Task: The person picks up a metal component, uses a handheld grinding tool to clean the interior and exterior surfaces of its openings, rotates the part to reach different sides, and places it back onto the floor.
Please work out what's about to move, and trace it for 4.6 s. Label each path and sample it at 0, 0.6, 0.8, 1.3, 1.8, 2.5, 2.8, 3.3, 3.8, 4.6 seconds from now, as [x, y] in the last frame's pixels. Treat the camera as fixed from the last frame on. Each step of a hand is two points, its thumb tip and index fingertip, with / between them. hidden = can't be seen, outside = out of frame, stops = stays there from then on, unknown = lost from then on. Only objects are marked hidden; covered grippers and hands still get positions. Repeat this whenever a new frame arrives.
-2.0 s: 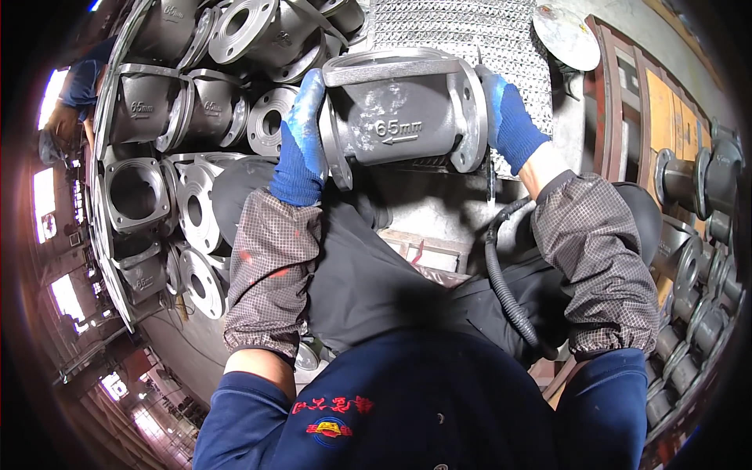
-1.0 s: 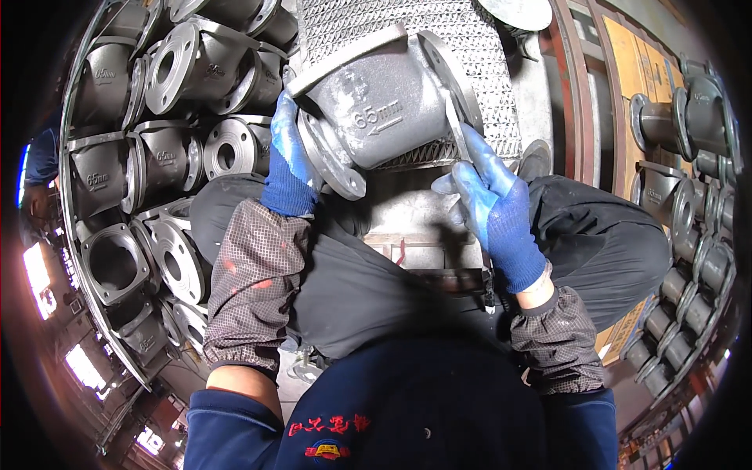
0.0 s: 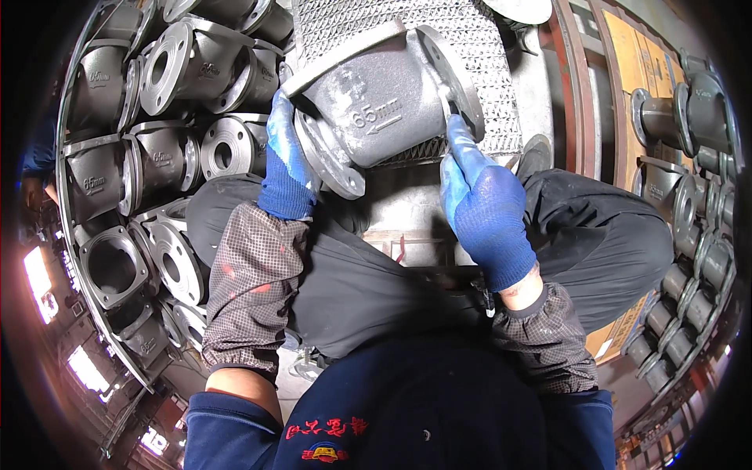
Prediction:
gray cast flanged valve body marked 65mm: [378, 106] [381, 104] [379, 103] [381, 103] [384, 98] [380, 77] [373, 68] [391, 89] [407, 102] [410, 96]
thin flat metal scraper blade: [447, 108] [451, 101] [447, 101] [429, 73] [427, 72] [478, 49] [473, 37] [511, 207] [547, 38] [543, 35]
left hand: [284, 91]/[311, 74] [286, 90]/[312, 74] [284, 92]/[310, 74] [288, 86]/[315, 68] [291, 77]/[320, 66] [288, 74]/[313, 61] [283, 68]/[305, 54] [327, 93]/[327, 63] [343, 95]/[355, 93] [338, 101]/[351, 86]
right hand: [452, 163]/[461, 128] [459, 152]/[458, 118] [459, 151]/[452, 120] [444, 133]/[444, 86] [438, 134]/[435, 94] [479, 67]/[476, 55] [475, 50]/[474, 37] [496, 93]/[495, 75] [564, 53]/[554, 39] [561, 49]/[552, 36]

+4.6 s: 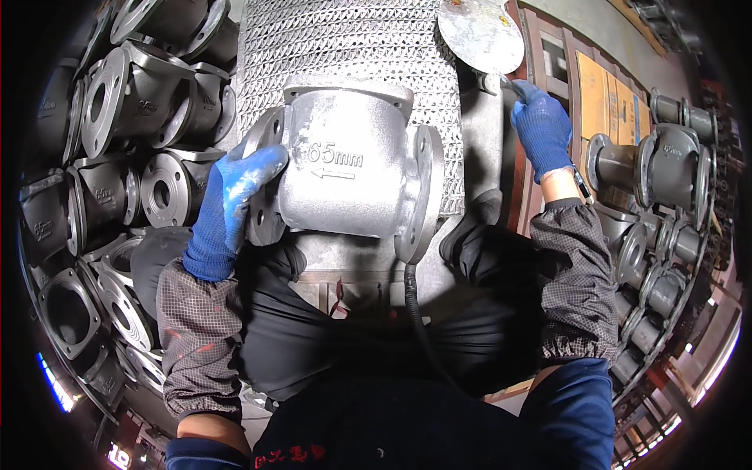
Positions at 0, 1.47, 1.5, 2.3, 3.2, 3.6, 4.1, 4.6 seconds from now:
gray cast flanged valve body marked 65mm: [347, 162] [368, 158] [368, 158] [364, 160] [363, 160] [363, 160] [367, 155] [367, 155]
thin flat metal scraper blade: [506, 82] [358, 148] [358, 149] [362, 146] [360, 148] [358, 145] [406, 113] [397, 104]
left hand: [270, 169]/[285, 147] [286, 132]/[298, 120] [285, 131]/[298, 121] [283, 129]/[293, 113] [288, 137]/[293, 115] [284, 127]/[295, 113] [286, 146]/[283, 100] [335, 195]/[307, 134]
right hand: [524, 99]/[516, 83] [424, 146]/[374, 134] [424, 146]/[372, 135] [433, 144]/[371, 131] [436, 146]/[372, 128] [430, 143]/[372, 129] [459, 149]/[425, 106] [454, 147]/[422, 107]

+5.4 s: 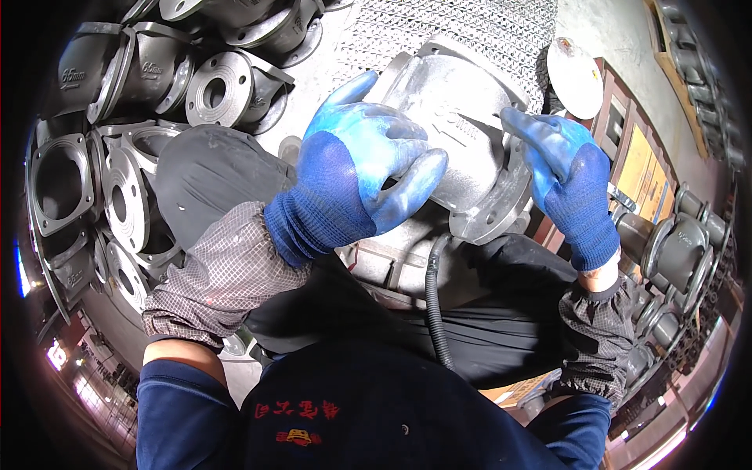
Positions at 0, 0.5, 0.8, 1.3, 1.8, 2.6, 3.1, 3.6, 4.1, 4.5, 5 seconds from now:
thin flat metal scraper blade: [488, 116] [489, 121] [489, 124] [482, 118] [512, 94] [518, 99] [502, 121] [492, 122] [505, 115] [533, 98] [556, 103]
left hand: [417, 170]/[428, 154] [419, 173]/[426, 154] [427, 170]/[419, 168] [414, 181]/[425, 162] [451, 186]/[462, 130] [457, 192]/[469, 136] [392, 83]/[390, 40] [362, 84]/[369, 36] [353, 73]/[364, 31] [442, 155]/[456, 92] [459, 181]/[472, 146]
right hand: [537, 149]/[513, 115] [539, 149]/[512, 113] [537, 149]/[511, 115] [536, 145]/[509, 117] [556, 142]/[532, 101] [557, 149]/[541, 106] [554, 164]/[523, 117] [539, 155]/[513, 114] [561, 156]/[524, 104] [582, 140]/[556, 89] [590, 155]/[580, 106]

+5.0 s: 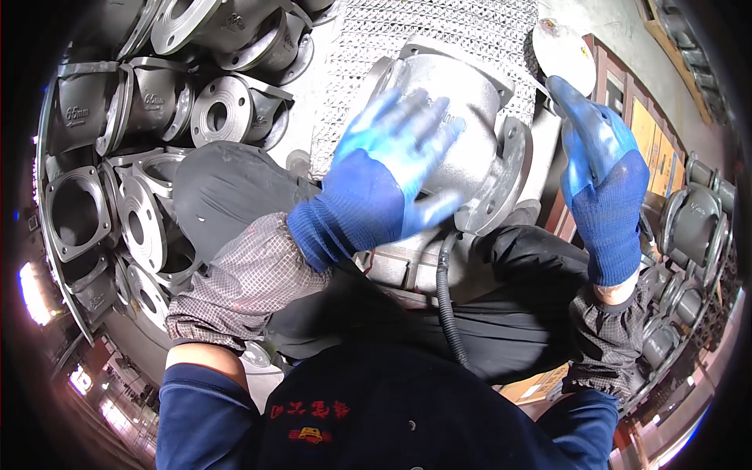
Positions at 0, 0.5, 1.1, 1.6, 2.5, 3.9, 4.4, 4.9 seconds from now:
gray cast flanged valve body marked 65mm: [447, 129] [447, 129] [447, 129] [434, 130] [352, 129] [344, 138] [345, 144] [339, 152]
thin flat metal scraper blade: [537, 85] [541, 100] [564, 150] [534, 145] [449, 179] hidden hidden [267, 211]
pneumatic pencil grinder with ribbed hose: hidden hidden hidden hidden hidden [478, 211] [314, 169] [281, 187]
left hand: [452, 176]/[459, 140] [446, 212]/[449, 179] [343, 69]/[353, 61] [367, 61]/[385, 57] [305, 127]/[287, 77] [293, 142]/[306, 115] [247, 151]/[268, 99] [282, 164]/[274, 106]
right hand: [581, 133]/[559, 84] [575, 141]/[558, 93] [547, 166]/[535, 148] [523, 153]/[507, 140] [452, 135]/[437, 126] [494, 190]/[480, 187] [343, 233]/[331, 199] [284, 233]/[312, 212]

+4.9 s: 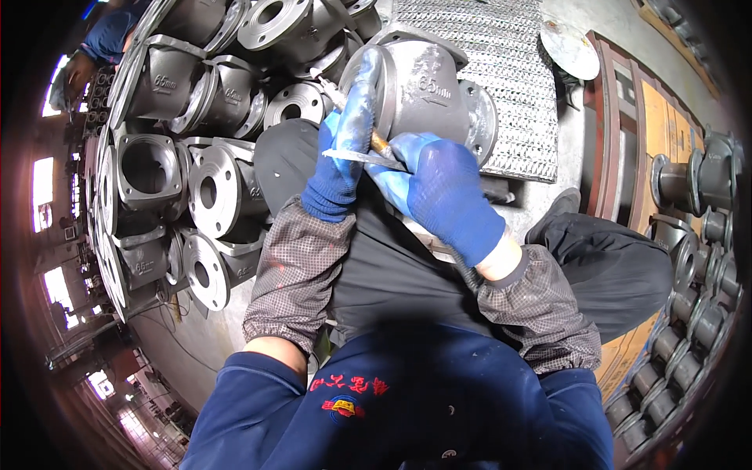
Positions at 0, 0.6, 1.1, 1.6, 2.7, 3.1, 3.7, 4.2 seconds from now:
gray cast flanged valve body marked 65mm: [421, 100] [422, 98] [420, 98] [421, 97] [434, 88] [408, 95] [423, 102] [434, 121]
thin flat metal scraper blade: [356, 156] [519, 107] [500, 81] [564, 75] [536, 116] [502, 121] [518, 114] [533, 108]
pneumatic pencil grinder with ribbed hose: [370, 136] [500, 100] [484, 82] [540, 78] [515, 114] [484, 145] [491, 179] [517, 139]
left hand: [374, 113]/[371, 71] [396, 112]/[361, 66] [389, 113]/[354, 65] [390, 112]/[356, 59] [385, 75]/[404, 45] [353, 99]/[361, 67] [384, 106]/[358, 59] [374, 88]/[378, 67]
right hand: [371, 172]/[394, 162] [508, 123]/[499, 109] [498, 96]/[488, 83] [551, 89]/[542, 85] [513, 113]/[507, 112] [484, 118]/[475, 113] [495, 139]/[483, 137] [513, 112]/[497, 112]

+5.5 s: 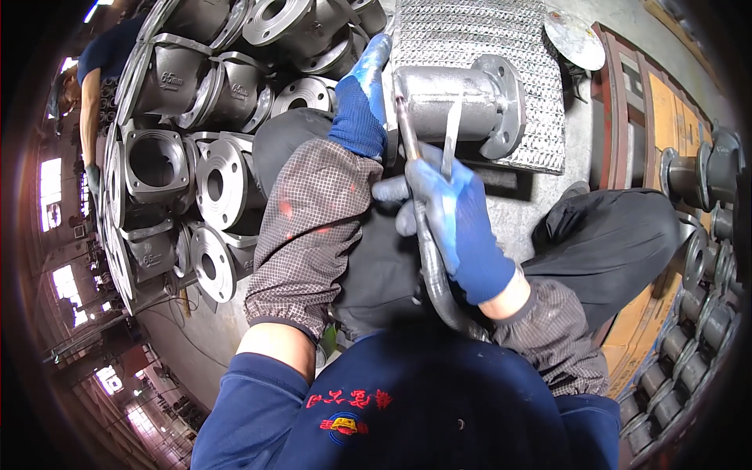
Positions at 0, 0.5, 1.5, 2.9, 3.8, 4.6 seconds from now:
gray cast flanged valve body marked 65mm: [449, 103] [452, 99] [459, 61] [455, 80] stops
thin flat metal scraper blade: [451, 135] [495, 99] [560, 65] [478, 133] [480, 120] [483, 148]
pneumatic pencil grinder with ribbed hose: [411, 143] [440, 118] [534, 80] [437, 139] [445, 136] [446, 146]
left hand: [381, 36]/[404, 36] [385, 38]/[402, 35] [415, 51]/[395, 16] [390, 67]/[416, 65] [388, 72]/[411, 66] [404, 126]/[400, 113]
right hand: [418, 164]/[402, 156] [469, 122]/[442, 139] [535, 63]/[528, 61] [445, 155]/[439, 150] [462, 147]/[451, 155] [457, 164]/[447, 172]

